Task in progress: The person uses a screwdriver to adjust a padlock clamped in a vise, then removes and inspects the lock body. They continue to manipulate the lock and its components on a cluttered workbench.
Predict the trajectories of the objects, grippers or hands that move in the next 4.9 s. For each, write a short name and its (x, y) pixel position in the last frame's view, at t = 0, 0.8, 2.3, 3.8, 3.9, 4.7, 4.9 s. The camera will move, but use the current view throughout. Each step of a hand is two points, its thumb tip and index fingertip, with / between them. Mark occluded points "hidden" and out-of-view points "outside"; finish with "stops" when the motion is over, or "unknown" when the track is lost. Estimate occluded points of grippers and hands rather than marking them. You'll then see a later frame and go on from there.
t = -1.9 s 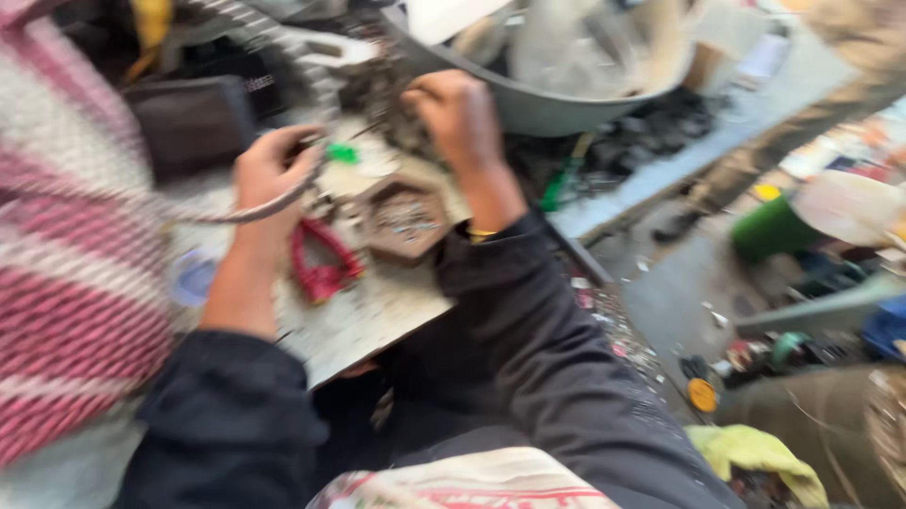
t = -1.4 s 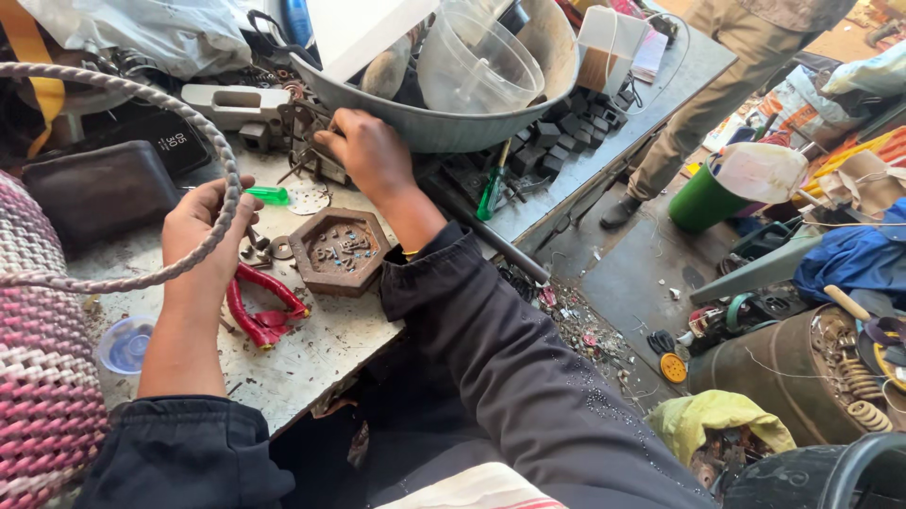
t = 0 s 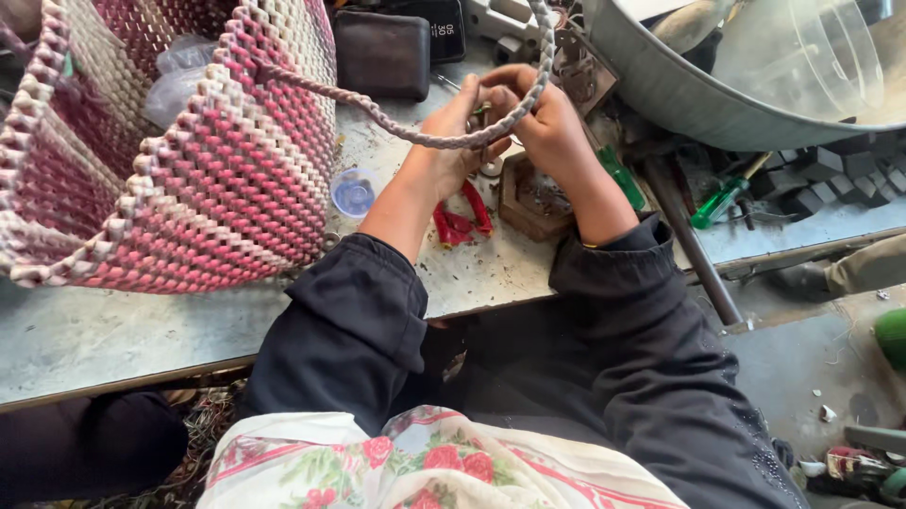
handful of small metal lock parts: (480, 120) hidden (427, 144) (402, 132) (402, 131) (445, 111) (450, 112)
left hand: (470, 82)/(497, 97) (477, 121)/(485, 128) (438, 98)/(449, 96) (411, 111)/(395, 82) (409, 105)/(399, 81) (442, 70)/(441, 63) (445, 67)/(446, 59)
right hand: (499, 97)/(489, 92) (480, 170)/(477, 121) (558, 74)/(563, 64) (455, 177)/(449, 160) (455, 174)/(452, 160) (576, 71)/(576, 44) (608, 56)/(603, 43)

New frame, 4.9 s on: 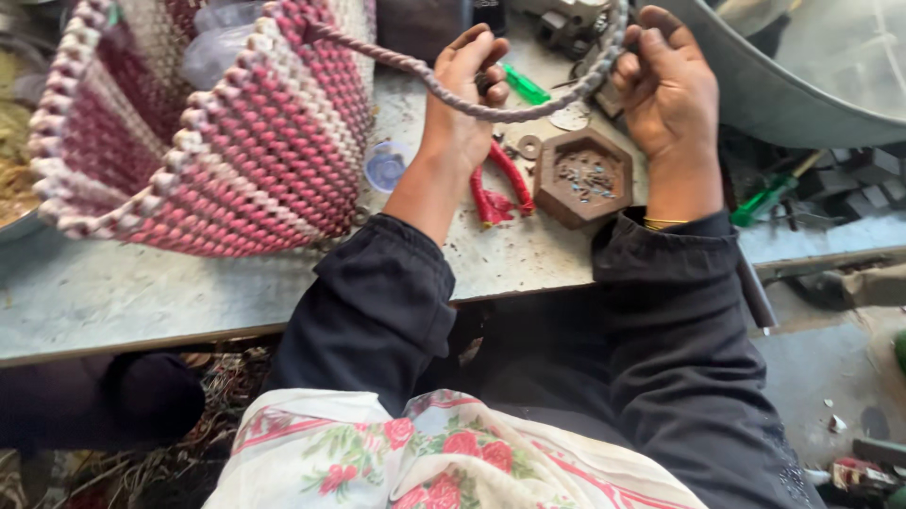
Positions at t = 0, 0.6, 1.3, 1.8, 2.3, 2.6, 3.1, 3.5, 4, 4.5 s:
handful of small metal lock parts: (484, 83) (447, 90) (450, 88) (454, 63) hidden hidden hidden (474, 89) (452, 75) (472, 85)
left hand: (483, 34)/(484, 26) (454, 44)/(456, 39) (452, 50)/(452, 49) (430, 20)/(445, 21) (427, 19)/(416, 38) (438, 5)/(438, 16) outside/(453, 1) (447, 44)/(474, 53) (425, 32)/(448, 42) (443, 22)/(492, 45)
right hand: (658, 31)/(653, 16) (611, 59)/(603, 49) (603, 79)/(596, 62) (509, 19)/outside (476, 170)/(493, 120) (456, 177)/(473, 159) (460, 147)/(471, 135) (488, 61)/(495, 49) (512, 115)/(502, 110) (484, 58)/(484, 55)

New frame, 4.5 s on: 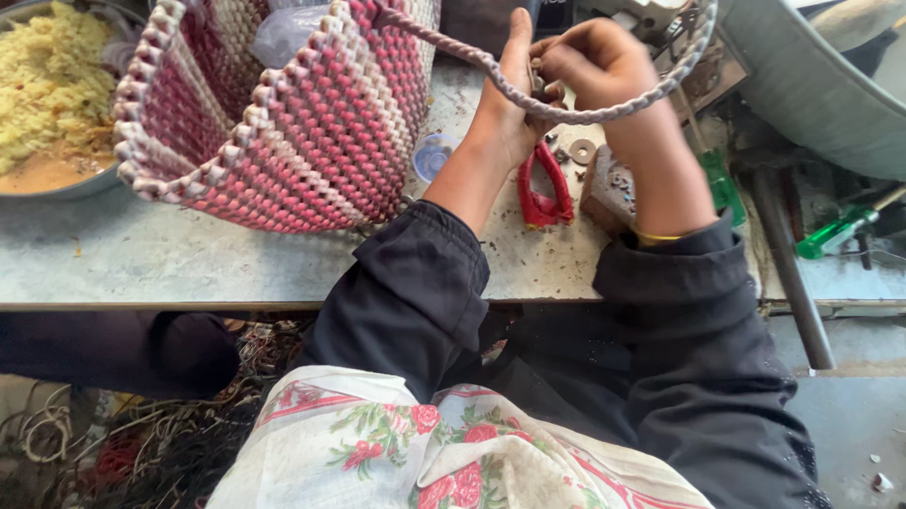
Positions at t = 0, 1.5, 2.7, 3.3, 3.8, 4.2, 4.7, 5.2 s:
red-handled pliers: (542, 181) (542, 181) (542, 181) (542, 181) (542, 181) (522, 187) (471, 122) (474, 162)
handful of small metal lock parts: (539, 82) (554, 95) (553, 94) (535, 82) hidden hidden hidden (525, 74)
left hand: (517, 14)/(564, 42) (526, 24)/(573, 64) (529, 27)/(572, 62) (502, 24)/(545, 43) (562, 105)/(526, 90) (530, 132)/(513, 97) (583, 73)/(575, 68) (512, 12)/(535, 34)
right hand: (557, 54)/(556, 51) (562, 71)/(572, 55) (719, 57)/(735, 49) (583, 66)/(590, 55) (569, 134)/(562, 116) (715, 60)/(726, 55) (727, 53)/(732, 43) (611, 52)/(623, 45)

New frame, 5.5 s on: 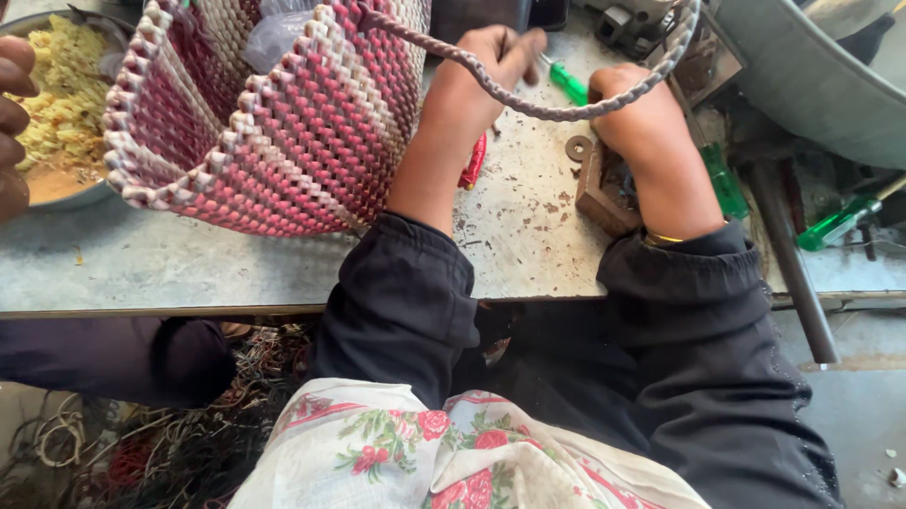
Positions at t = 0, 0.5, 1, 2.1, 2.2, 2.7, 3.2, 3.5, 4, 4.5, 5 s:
hexagonal brown parts tray: (614, 189) (614, 189) (614, 189) (614, 189) (614, 189) (614, 189) (614, 189) (614, 189) (624, 181) (650, 232) (596, 238)
left hand: (536, 44)/(519, 78) (495, 97)/(493, 98) (511, 86)/(513, 82) unknown
right hand: (600, 107)/(597, 98) (726, 47)/(732, 41) (663, 33)/(678, 29) (528, 124)/(520, 97) (553, 105)/(542, 84) (693, 28)/(717, 45) (745, 62)/(738, 43) (601, 128)/(611, 108) (605, 200)/(650, 121) (617, 254)/(696, 177) (566, 267)/(597, 196)

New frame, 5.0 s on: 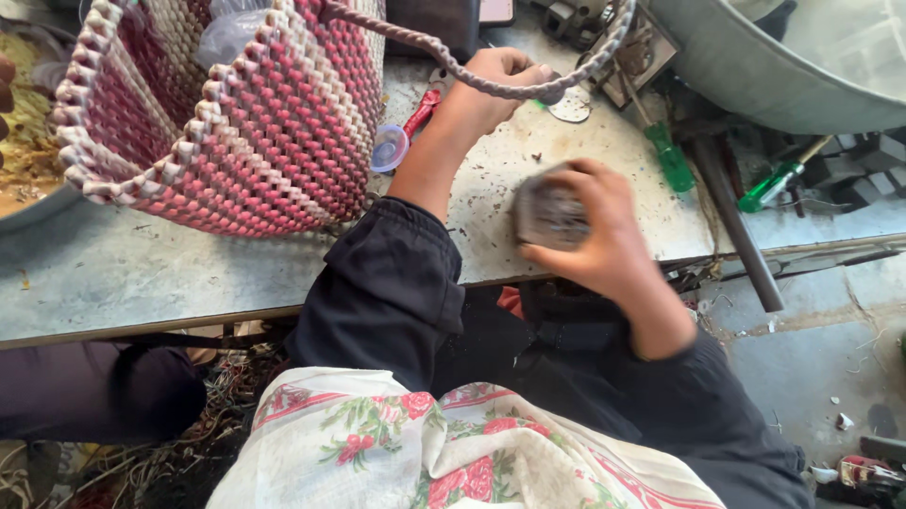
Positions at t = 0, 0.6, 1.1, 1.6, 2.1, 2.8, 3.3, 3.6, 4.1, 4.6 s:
hexagonal brown parts tray: (558, 213) (516, 200) stops
handful of small metal lock parts: hidden hidden hidden hidden (460, 80) (471, 82) (497, 80) (504, 80) stops
left hand: (547, 68)/(537, 83) (556, 121)/(545, 110) (527, 148)/(527, 137) (521, 123)/(513, 114) (456, 23)/(483, 45) (450, 33)/(478, 37) (481, 40)/(506, 44) (490, 39)/(514, 44) (496, 40)/(518, 49) (499, 42)/(523, 53)
right hand: (532, 251)/(554, 180) (639, 65)/(639, 60) (658, 62)/(662, 58) (577, 105)/(569, 88) (531, 161)/(518, 151) (550, 126)/(546, 117) (609, 75)/(606, 72) (658, 60)/(661, 55) (653, 63)/(657, 61) (655, 70)/(659, 58)

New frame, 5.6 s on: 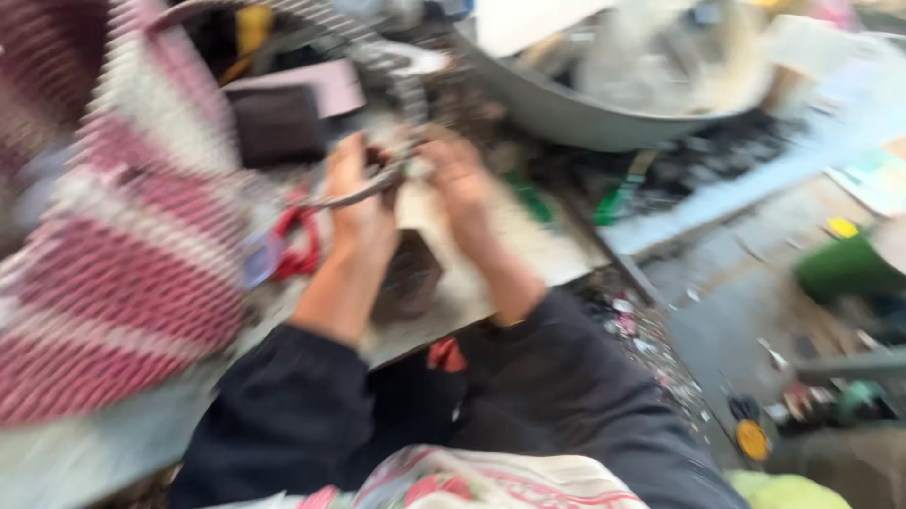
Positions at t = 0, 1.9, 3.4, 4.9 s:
small bright green screwdriver: (382, 160) (382, 160) (367, 132) (337, 162)
left hand: (350, 136)/(363, 137) (269, 90)/(267, 82) (379, 161)/(372, 151) (445, 129)/(446, 112)
right hand: (436, 145)/(415, 137) (793, 392)/(799, 389) (582, 205)/(575, 194) (471, 131)/(467, 93)

